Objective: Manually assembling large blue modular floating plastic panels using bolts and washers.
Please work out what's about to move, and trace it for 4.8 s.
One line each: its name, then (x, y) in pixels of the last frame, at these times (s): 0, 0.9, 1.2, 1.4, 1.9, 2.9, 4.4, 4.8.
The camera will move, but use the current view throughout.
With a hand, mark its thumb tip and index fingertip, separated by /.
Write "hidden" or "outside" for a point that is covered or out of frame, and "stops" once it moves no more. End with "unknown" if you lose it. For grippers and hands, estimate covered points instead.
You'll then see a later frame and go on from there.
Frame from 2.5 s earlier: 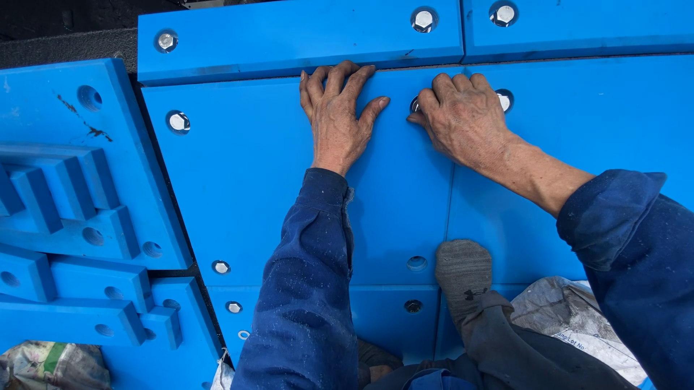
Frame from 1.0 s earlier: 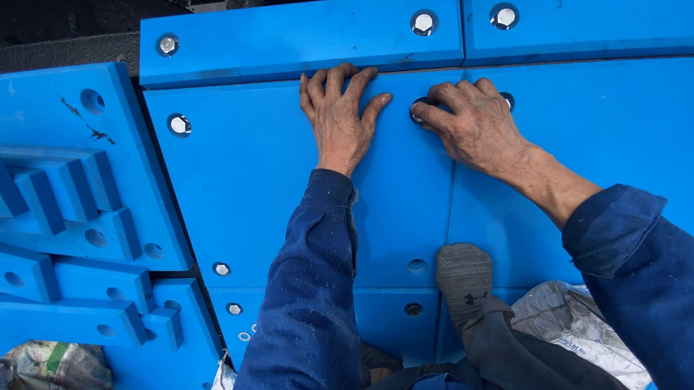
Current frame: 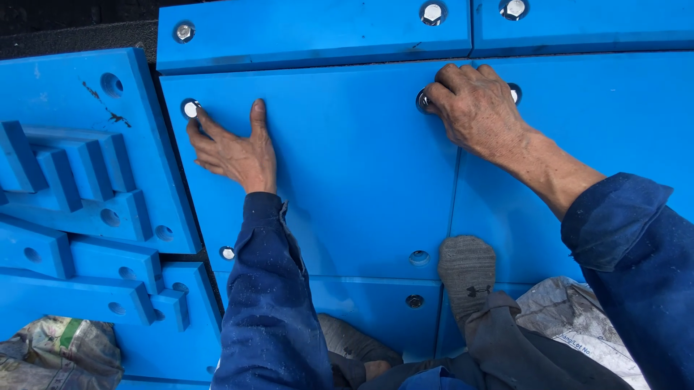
silver hex bolt: (425, 100) (428, 95) (427, 99) (425, 100) (430, 99) (427, 95) (425, 76) (417, 72)
left hand: (269, 107)/(208, 108) (217, 131)/(170, 151) (219, 130)/(171, 149) (219, 130)/(171, 148) (219, 128)/(170, 146) (219, 125)/(168, 141) (232, 128)/(169, 134) (409, 231)/(385, 169)
right hand: (434, 103)/(432, 99) (424, 112)/(442, 99) (416, 117)/(434, 93) (429, 110)/(430, 96) (427, 113)/(434, 91) (428, 108)/(431, 92) (422, 89)/(445, 77) (422, 91)/(429, 69)

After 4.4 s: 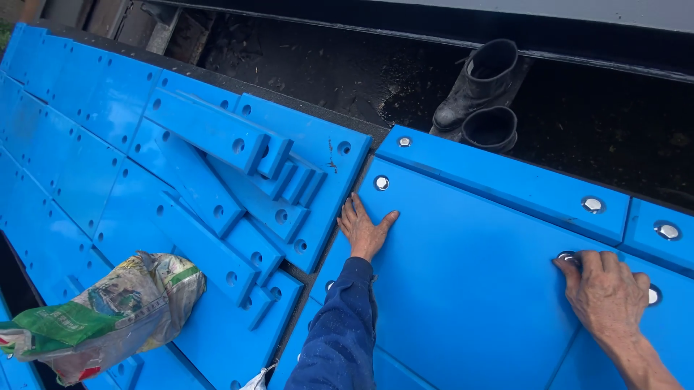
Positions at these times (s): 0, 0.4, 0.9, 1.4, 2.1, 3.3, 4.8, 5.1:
silver hex bolt: (566, 258) (560, 252) (555, 249) (560, 240) (550, 225) hidden (565, 228) (565, 226)
left hand: (398, 214)/(354, 195) (496, 379)/(500, 307) outside/(525, 345) (490, 389)/(496, 373) outside/(487, 374) (473, 356)/(462, 356) outside/(501, 375) outside/(502, 376)
right hand: (559, 266)/(584, 268) (559, 266)/(572, 255) (559, 258)/(559, 247) (572, 253)/(565, 236) (569, 238)/(561, 225) (533, 226)/(531, 213) (556, 235)/(577, 231) (566, 235)/(567, 224)

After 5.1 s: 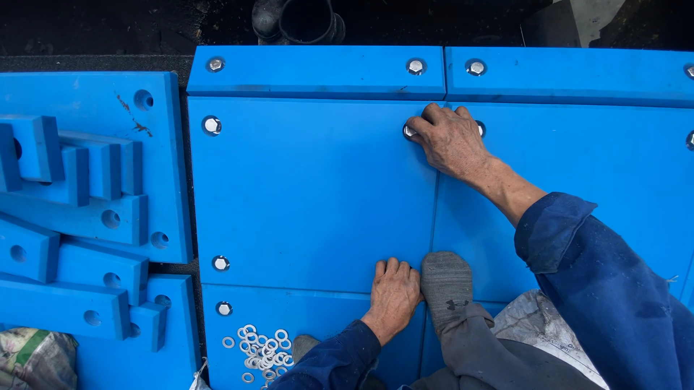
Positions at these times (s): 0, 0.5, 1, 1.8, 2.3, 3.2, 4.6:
left hand: (420, 296)/(409, 282) (421, 297)/(410, 281) (421, 303)/(411, 288) (421, 302)/(413, 290) (423, 304)/(414, 290) (255, 362)/(247, 356) outside
right hand: (413, 138)/(411, 127) (410, 134)/(424, 129) (421, 140)/(417, 131) (425, 145)/(426, 141) (422, 150)/(428, 139) (430, 146)/(452, 140) (334, 324)/(335, 313)

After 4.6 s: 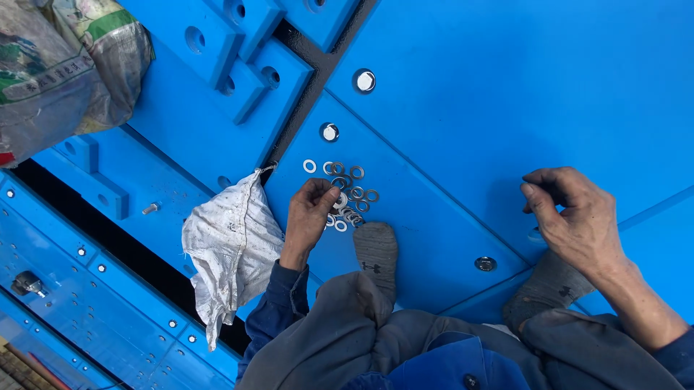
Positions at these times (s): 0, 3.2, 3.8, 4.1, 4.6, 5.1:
flat metal washer: (339, 200) (631, 263) (658, 253) (613, 211) (593, 215) (593, 215)
small white woven sack: (231, 247) (231, 247) (231, 247) (281, 224) (274, 244) (282, 229)
right hand: (524, 188)/(528, 180) (543, 267)/(580, 241) (564, 262)/(611, 241) (572, 231)/(606, 209) (613, 202)/(601, 202) (588, 234)/(591, 217)

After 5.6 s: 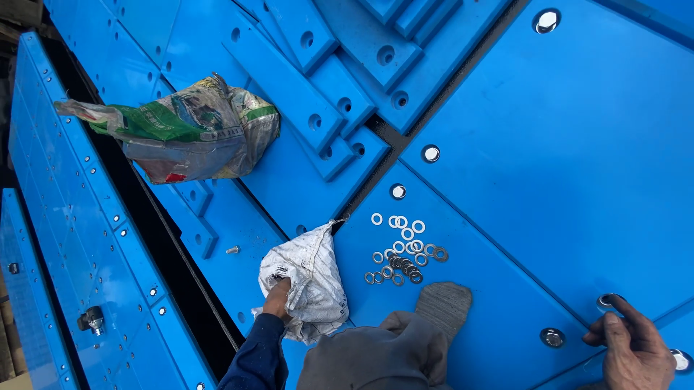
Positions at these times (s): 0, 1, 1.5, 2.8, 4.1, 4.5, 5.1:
silver hex bolt: hidden (585, 295) (573, 296) (582, 254) (599, 240) (594, 241) (602, 242)
small white woven sack: (307, 284) (377, 143) stops
left hand: (299, 291)/(294, 279) (528, 287)/(536, 258) (474, 275)/(488, 242) (427, 135)/(414, 113) (459, 104)/(449, 80) (472, 91)/(463, 64) (480, 88)/(474, 60)
right hand: (610, 316)/(614, 308) (582, 310)/(600, 300) (572, 307)/(588, 301) (576, 265)/(590, 260) (592, 243)/(607, 256) (598, 258)/(602, 248) (595, 248)/(604, 259)

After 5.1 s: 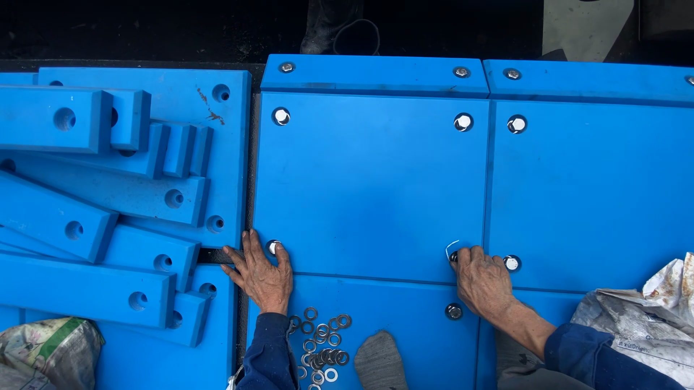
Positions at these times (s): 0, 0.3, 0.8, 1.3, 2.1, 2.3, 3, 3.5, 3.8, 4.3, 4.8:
silver hex bolt: (454, 257) (453, 256) (457, 266) (456, 262) (453, 255) (452, 254) (451, 250) (451, 253) (451, 252) (450, 249) (444, 243)
left hand: (278, 247)/(252, 232) (277, 249)/(250, 234) (278, 258)/(252, 245) (278, 267)/(253, 256) (277, 267)/(250, 257) (278, 267)/(251, 257) (277, 267)/(251, 257) (277, 270)/(252, 261) (277, 272)/(253, 264) (276, 272)/(253, 264) (273, 265)/(251, 257)
right hand: (457, 265)/(468, 265) (472, 268)/(463, 258) (462, 276)/(470, 270) (457, 262)/(472, 265) (450, 264)/(467, 259) (456, 263)/(460, 251) (455, 257)/(457, 248) (458, 261)/(454, 250) (449, 261)/(463, 254) (456, 289)/(447, 261) (444, 274)/(442, 250)

